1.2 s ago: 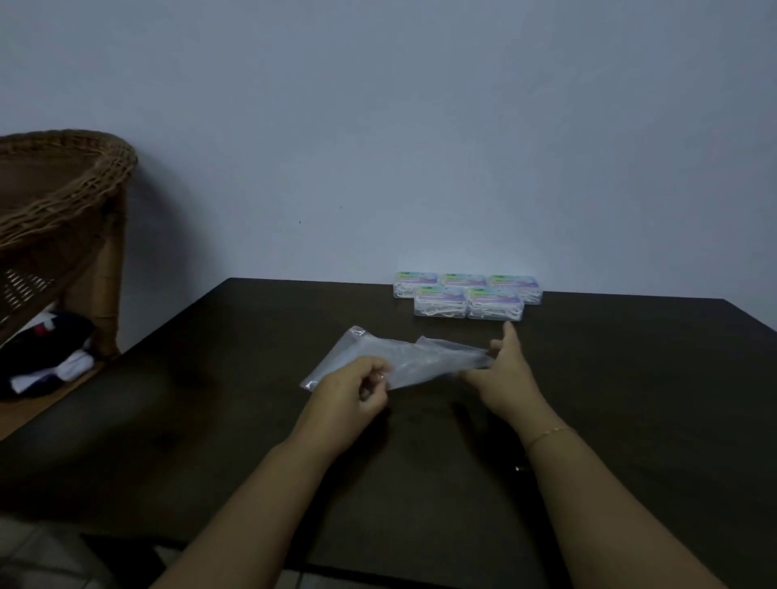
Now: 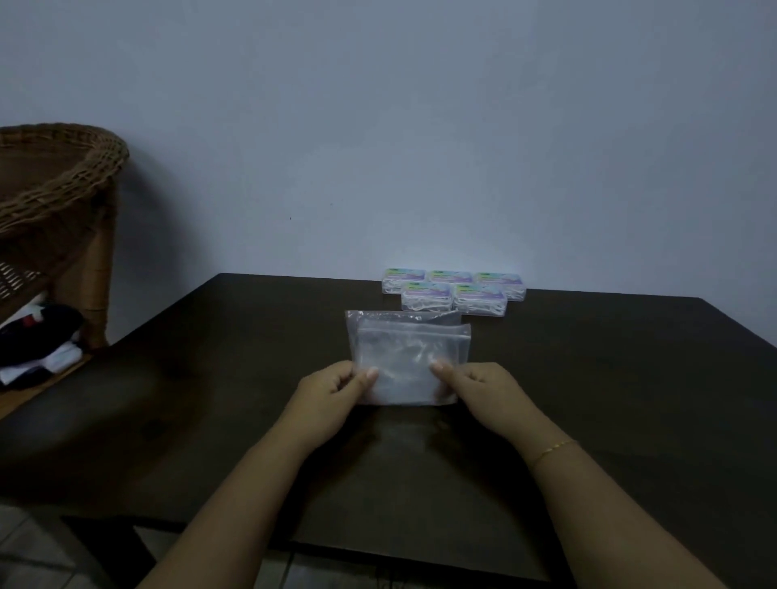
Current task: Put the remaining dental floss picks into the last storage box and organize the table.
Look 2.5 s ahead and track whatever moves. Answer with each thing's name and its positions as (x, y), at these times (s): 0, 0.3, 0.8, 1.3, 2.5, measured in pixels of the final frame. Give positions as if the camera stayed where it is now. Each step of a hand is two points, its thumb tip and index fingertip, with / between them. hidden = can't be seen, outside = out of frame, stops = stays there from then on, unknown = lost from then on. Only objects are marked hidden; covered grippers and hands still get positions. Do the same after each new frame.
clear plastic bags: (408, 359) (408, 375) (413, 377) (367, 430) outside
left hand: (376, 369)/(378, 392) (383, 377)/(368, 397) (392, 388)/(352, 353) (335, 438)/(324, 368) outside
right hand: (428, 362)/(436, 399) (431, 364)/(448, 386) (440, 376)/(470, 322) (394, 401)/(397, 364) outside/(4, 450)

